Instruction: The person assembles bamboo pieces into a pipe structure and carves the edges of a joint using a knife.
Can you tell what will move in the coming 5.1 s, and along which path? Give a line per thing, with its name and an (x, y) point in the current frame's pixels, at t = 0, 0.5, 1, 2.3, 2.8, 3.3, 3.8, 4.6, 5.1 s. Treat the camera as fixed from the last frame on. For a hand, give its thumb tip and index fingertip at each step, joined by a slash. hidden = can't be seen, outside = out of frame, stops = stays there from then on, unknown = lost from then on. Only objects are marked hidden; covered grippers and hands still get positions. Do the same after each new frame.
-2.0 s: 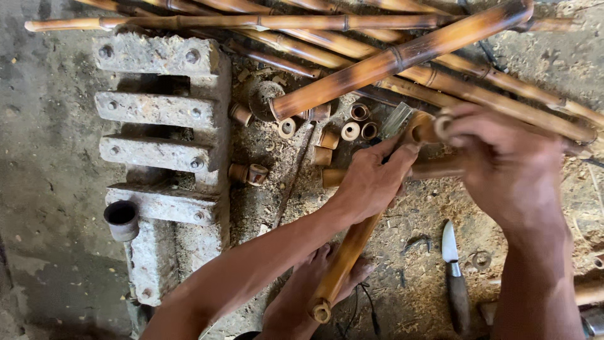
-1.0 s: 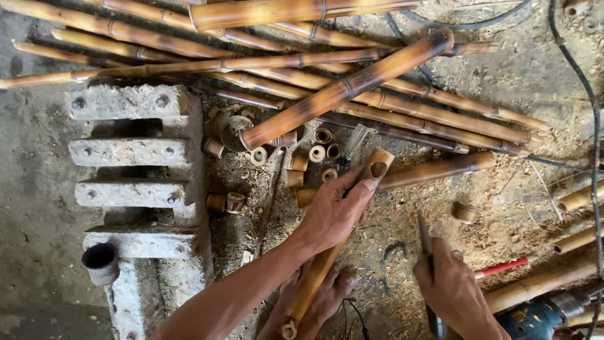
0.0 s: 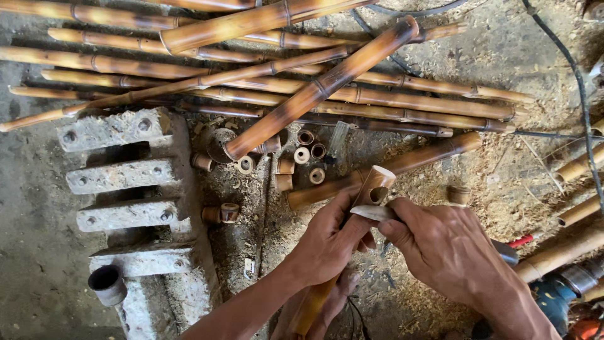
bamboo pipe with capped ends and a side socket: (338, 260) (337, 261) (330, 259) (324, 250) (331, 252) (332, 253) (330, 246) (326, 248) (324, 247)
carving knife with a dark handle: (439, 233) (431, 226) (432, 220) (428, 224) (436, 224) (440, 223) (419, 216) (415, 210) (413, 206)
left hand: (371, 210)/(382, 203) (383, 230)/(388, 203) (375, 222)/(372, 201) (363, 203)/(360, 199) (378, 225)/(372, 206) (377, 231)/(374, 208) (370, 204)/(353, 197) (389, 215)/(357, 220) (383, 209)/(385, 210)
right hand: (385, 225)/(401, 228) (386, 221)/(401, 230) (381, 219)/(399, 212) (381, 197)/(396, 213) (399, 220)/(405, 222) (402, 222)/(406, 215) (380, 201)/(396, 198) (395, 202)/(403, 204) (390, 202)/(398, 204)

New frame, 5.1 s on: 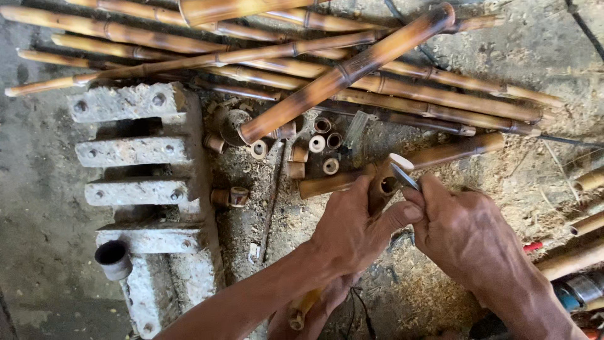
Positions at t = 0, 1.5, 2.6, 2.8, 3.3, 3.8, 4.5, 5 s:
bamboo pipe with capped ends and a side socket: (345, 244) (398, 190) (421, 208) (422, 208) (436, 218) (425, 218) (422, 219) (416, 222)
carving knife with a dark handle: (442, 210) (513, 188) (505, 244) (502, 246) (515, 257) (505, 261) (500, 268) (528, 249)
left hand: (416, 211)/(409, 211) (451, 183)/(427, 188) (456, 204)/(442, 191) (452, 205)/(437, 198) (467, 219)/(454, 194) (452, 215)/(445, 200) (444, 221)/(446, 190) (459, 218)/(441, 208)
right hand: (413, 203)/(420, 206) (510, 195)/(526, 205) (466, 223)/(481, 242) (468, 221)/(500, 268) (474, 238)/(493, 262) (470, 231)/(502, 275) (458, 233)/(483, 286) (480, 228)/(525, 271)

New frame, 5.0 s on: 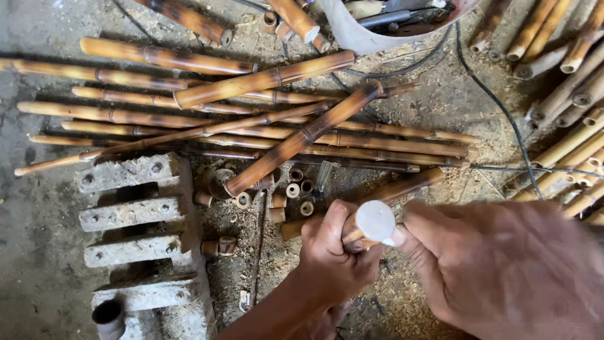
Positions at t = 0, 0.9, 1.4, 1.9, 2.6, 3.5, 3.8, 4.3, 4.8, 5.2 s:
bamboo pipe with capped ends and a side socket: (353, 240) (372, 242) (372, 241) (361, 243) (327, 218) (336, 215) (353, 224) (332, 210) (365, 235) (378, 242)
carving knife with a dark handle: (434, 250) (442, 275) (445, 260) (427, 287) (452, 235) (450, 222) (451, 241) (423, 271) (460, 295) (471, 287)
left hand: (381, 233)/(367, 227) (389, 240)/(382, 231) (396, 235)/(386, 226) (382, 235)/(372, 228) (300, 192)/(348, 210) (364, 210)/(352, 205) (377, 220)/(363, 214) (354, 217)/(361, 204) (440, 283)/(405, 231) (431, 261)/(391, 216)
right hand: (402, 240)/(436, 267) (408, 249)/(427, 279) (425, 267)/(426, 254) (385, 245)/(420, 292) (376, 223)/(398, 249) (407, 220)/(418, 215) (418, 234)/(436, 260) (377, 258)/(374, 271) (418, 256)/(436, 294) (434, 253)/(448, 270)

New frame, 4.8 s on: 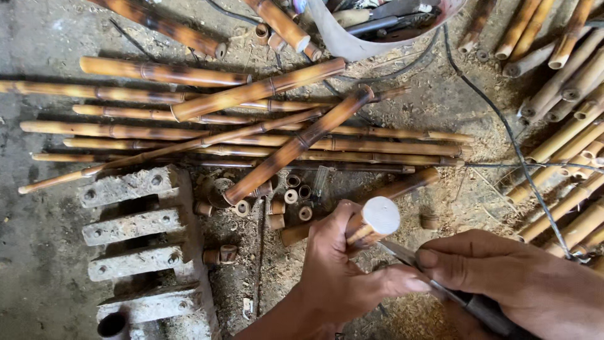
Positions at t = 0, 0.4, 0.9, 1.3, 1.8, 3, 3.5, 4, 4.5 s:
bamboo pipe with capped ends and a side socket: (357, 238) (369, 244) (361, 233) (360, 228) (344, 247) (358, 230) (368, 218) (365, 188) (365, 238)
carving knife with a dark handle: (453, 293) (465, 284) (462, 294) (451, 279) (462, 231) (450, 263) (459, 247) (476, 193) (469, 210)
left hand: (427, 281)/(395, 232) (420, 260)/(381, 219) (415, 259)/(376, 236) (402, 238)/(399, 221) (381, 221)/(367, 220) (409, 252)/(394, 227) (409, 224)/(409, 212) (382, 208)/(373, 193) (388, 239)/(389, 209)
right hand: (412, 257)/(430, 293) (427, 253)/(442, 269) (409, 247)/(387, 279) (408, 238)/(432, 265) (415, 231)/(411, 211) (410, 247)/(423, 268) (427, 232)/(431, 248) (443, 193)/(460, 187) (434, 171)/(423, 166)

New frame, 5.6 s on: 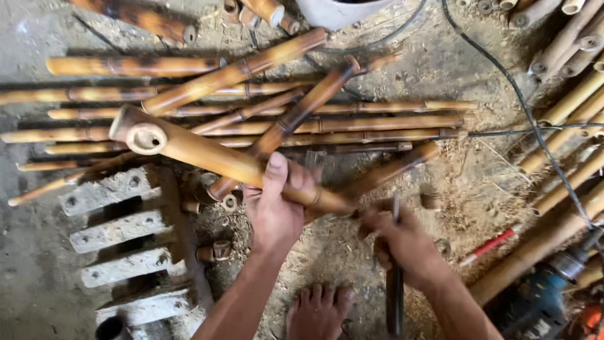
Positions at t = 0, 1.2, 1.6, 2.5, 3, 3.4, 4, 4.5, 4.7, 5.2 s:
bamboo pipe with capped ends and a side socket: (241, 167) (329, 154) (316, 159) (333, 167) (326, 167) (322, 171) (348, 188) (346, 192) (339, 194) (314, 195)
carving knife with a dark handle: (395, 269) (429, 252) (424, 264) (426, 254) (398, 265) (403, 278) (430, 256) (403, 259) (394, 294) (385, 308)
left hand: (279, 164)/(296, 172) (355, 162)/(347, 180) (343, 162)/(334, 176) (354, 171)/(344, 181) (356, 173)/(350, 181) (348, 175)/(341, 190) (367, 191)/(353, 188) (370, 194)/(356, 196) (365, 192)/(355, 202) (350, 187)/(350, 195)
right hand: (374, 211)/(367, 217) (359, 233)/(372, 237) (361, 238)/(372, 240) (365, 242)/(371, 246) (360, 249)/(366, 254) (358, 244)/(365, 264) (361, 252)/(375, 259) (349, 247)/(349, 247) (356, 252)/(350, 252) (365, 253)/(358, 252)

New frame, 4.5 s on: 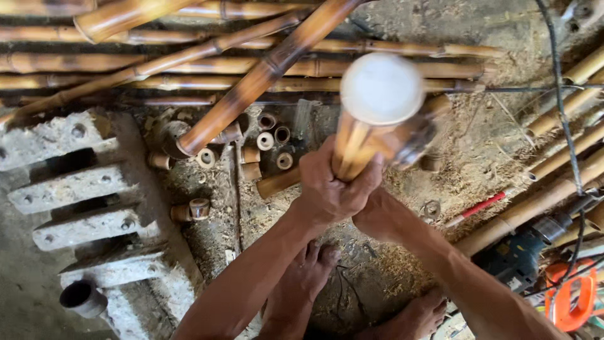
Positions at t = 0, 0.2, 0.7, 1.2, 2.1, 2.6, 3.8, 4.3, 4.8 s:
bamboo pipe with capped ends and a side socket: (353, 156) (345, 158) (316, 160) (324, 175) (308, 176) (314, 182) (301, 173) (294, 181) (335, 178)
carving knife with a dark handle: (401, 227) (387, 260) (378, 274) (376, 280) (384, 274) (385, 269) (383, 271) (378, 280) (379, 279)
left hand: (382, 161)/(364, 161) (377, 159)/(363, 169) (361, 152)/(359, 161) (355, 178)/(354, 162) (347, 167)/(352, 165) (353, 163)/(340, 181) (357, 162)/(351, 186) (346, 159)/(340, 177) (351, 149)/(347, 170)
right hand: (345, 212)/(344, 210) (352, 217)/(344, 215) (363, 220)/(353, 216) (356, 210)/(345, 223) (361, 214)/(355, 207) (357, 213)/(348, 214) (357, 209)/(348, 209) (353, 209)/(348, 221) (359, 205)/(349, 218)

